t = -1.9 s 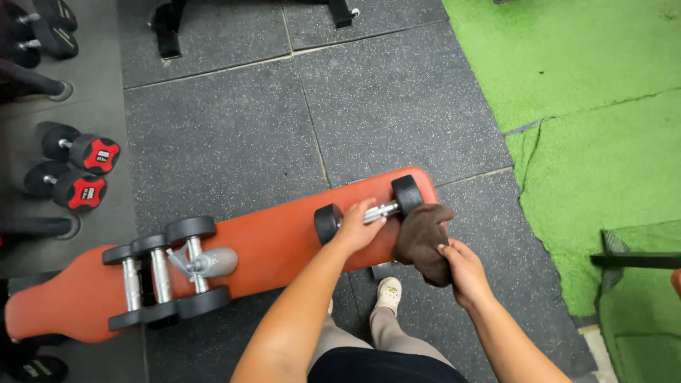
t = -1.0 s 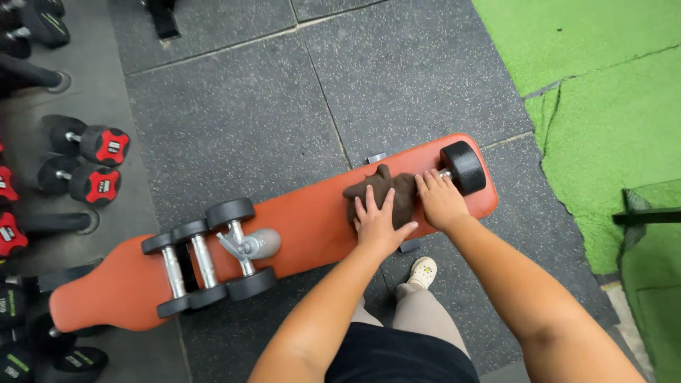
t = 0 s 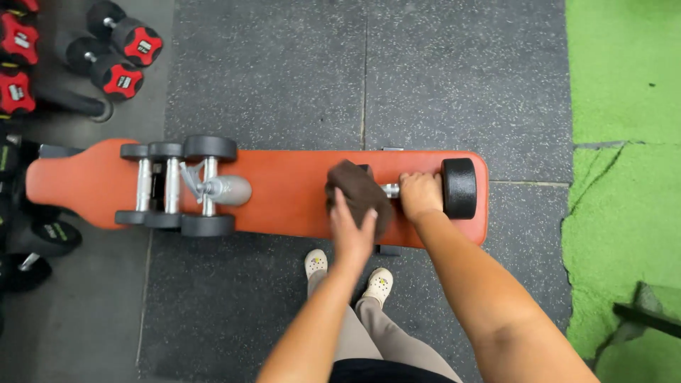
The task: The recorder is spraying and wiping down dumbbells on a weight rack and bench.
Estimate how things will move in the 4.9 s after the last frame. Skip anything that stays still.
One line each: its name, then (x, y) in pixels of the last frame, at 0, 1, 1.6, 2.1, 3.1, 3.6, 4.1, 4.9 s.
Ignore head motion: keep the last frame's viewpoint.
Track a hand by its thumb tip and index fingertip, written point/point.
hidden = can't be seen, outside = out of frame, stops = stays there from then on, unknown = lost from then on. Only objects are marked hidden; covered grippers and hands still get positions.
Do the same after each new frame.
black 7.5 kg dumbbell: (410, 190) (413, 189) (416, 191) (418, 189) (415, 191) (418, 192) (416, 192) (428, 208)
brown cloth: (358, 195) (348, 206) (341, 191) (368, 179) (363, 205) (369, 190) (371, 192) (414, 258)
left hand: (373, 212)/(337, 188) (344, 198)/(350, 195) (383, 165)/(372, 155) (388, 201)/(383, 166) (364, 208)/(339, 201) (391, 209)/(383, 165) (369, 168)/(350, 161) (417, 224)/(424, 230)
right hand: (410, 184)/(409, 184) (412, 183)/(412, 185) (413, 189)/(413, 188) (414, 184)/(413, 185) (413, 187)/(413, 188) (414, 186)/(416, 187) (416, 189)/(416, 187) (411, 273)/(427, 227)

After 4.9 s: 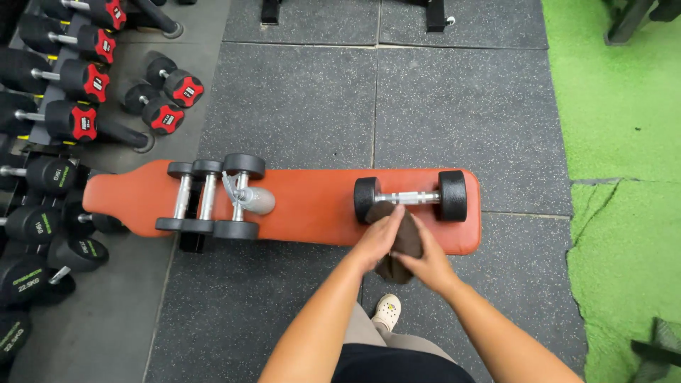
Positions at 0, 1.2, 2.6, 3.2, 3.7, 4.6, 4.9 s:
brown cloth: (398, 243) (389, 201) (384, 209) (388, 219) (378, 188) (468, 255) (451, 194)
left hand: (399, 209)/(408, 220) (356, 222)/(353, 176) (354, 195)/(355, 172) (354, 224)/(356, 176) (355, 223)/(356, 173) (421, 210)/(405, 166) (435, 165)/(434, 175)
right hand: (396, 256)/(410, 214) (372, 204)/(374, 187) (393, 198)/(393, 197) (388, 220)/(398, 210) (381, 207)/(378, 185) (476, 262)/(490, 256) (429, 220)/(452, 195)

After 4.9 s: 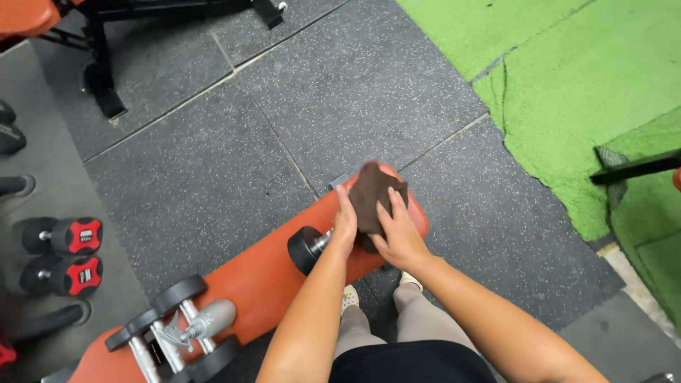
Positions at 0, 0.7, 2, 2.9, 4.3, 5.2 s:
black 7.5 kg dumbbell: (340, 231) (351, 227) (345, 246) (257, 305) (275, 334) (353, 225)
brown cloth: (376, 199) (378, 188) (399, 246) (281, 278) hidden (363, 270)
left hand: (345, 185)/(354, 185) (350, 197)/(365, 208) (383, 212)/(352, 196) (239, 300)/(236, 273) (256, 348)/(248, 318) (351, 193)/(350, 193)
right hand: (375, 235)/(377, 200) (386, 226)/(377, 192) (407, 230)/(391, 232) (280, 260)/(261, 266) (281, 289)/(267, 296) (369, 213)/(351, 218)

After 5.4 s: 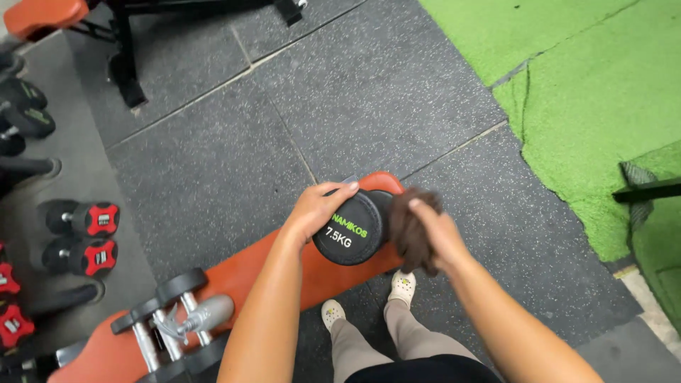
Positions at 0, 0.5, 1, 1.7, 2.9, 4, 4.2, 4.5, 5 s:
black 7.5 kg dumbbell: (353, 226) (355, 228) (359, 221) (329, 226) (326, 230) (356, 218) (359, 223) (358, 219) hidden
brown cloth: (413, 229) (386, 207) (413, 245) (352, 265) (311, 216) (403, 238) (351, 213) (364, 210) (313, 214)
left hand: (353, 186)/(351, 189) (356, 189)/(346, 194) (357, 187)/(348, 189) (328, 187)/(324, 192) (309, 179)/(332, 188) (335, 175)/(349, 189) (342, 178)/(353, 175) (328, 179)/(348, 181) (286, 185)/(328, 173)
right hand: (415, 202)/(405, 207) (378, 213)/(359, 185) (400, 267)/(389, 237) (369, 262)/(365, 244) (298, 238)/(295, 204) (411, 229)/(418, 203) (352, 231)/(353, 189) (352, 182)/(369, 175) (313, 237)/(303, 192)

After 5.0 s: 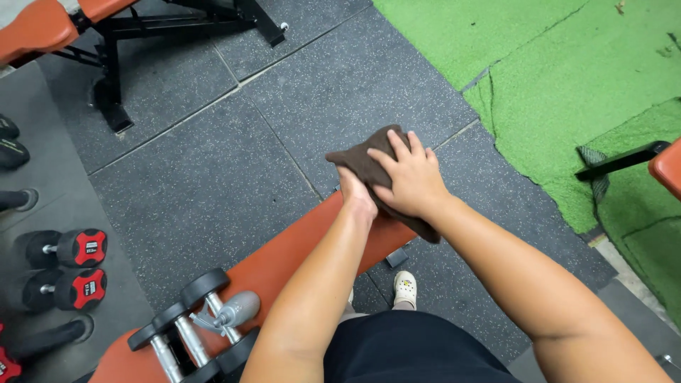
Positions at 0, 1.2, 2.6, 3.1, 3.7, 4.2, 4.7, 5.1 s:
black 7.5 kg dumbbell: hidden (374, 199) (399, 174) (384, 166) (381, 177) (386, 188) (394, 167) (396, 172)
brown cloth: (377, 170) (408, 225) hidden (423, 205) (343, 139) (392, 158) (411, 160) (446, 202)
left hand: (334, 157)/(368, 146) (318, 171)/(340, 181) (406, 214)/(351, 147) (393, 203)/(348, 143) (399, 201)/(362, 144) (395, 203)/(363, 152) (402, 198)/(365, 143) (409, 166)/(370, 142)
right hand: (377, 193)/(366, 151) (435, 205)/(415, 205) (405, 178)/(395, 170) (428, 188)/(427, 181) (365, 140)/(364, 127) (384, 196)/(390, 174) (407, 129)/(413, 124) (456, 167)/(449, 164)

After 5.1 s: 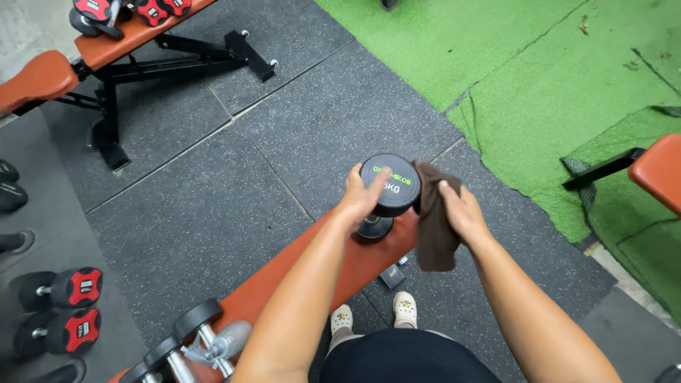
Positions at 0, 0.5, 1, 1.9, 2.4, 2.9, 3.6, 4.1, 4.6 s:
black 7.5 kg dumbbell: (386, 191) (376, 207) (359, 207) (343, 207) (334, 206) (347, 210) (350, 210) (352, 210) (349, 205)
brown cloth: (436, 218) (380, 181) (390, 219) (329, 212) (369, 192) (381, 305) (340, 206) (311, 212) (323, 194)
left hand: (398, 185)/(359, 164) (363, 185)/(352, 182) (340, 185)/(336, 188) (267, 226)/(310, 195) (288, 194)/(317, 186) (297, 192)/(325, 188) (325, 199)/(339, 193) (305, 226)/(289, 211) (303, 192)/(321, 183)
right hand: (443, 184)/(436, 182) (384, 171)/(381, 159) (403, 216)/(395, 204) (357, 253)/(331, 218) (381, 180)/(379, 175) (370, 294)/(388, 276) (367, 189)/(372, 171) (361, 181)/(359, 182) (354, 173)/(358, 175)

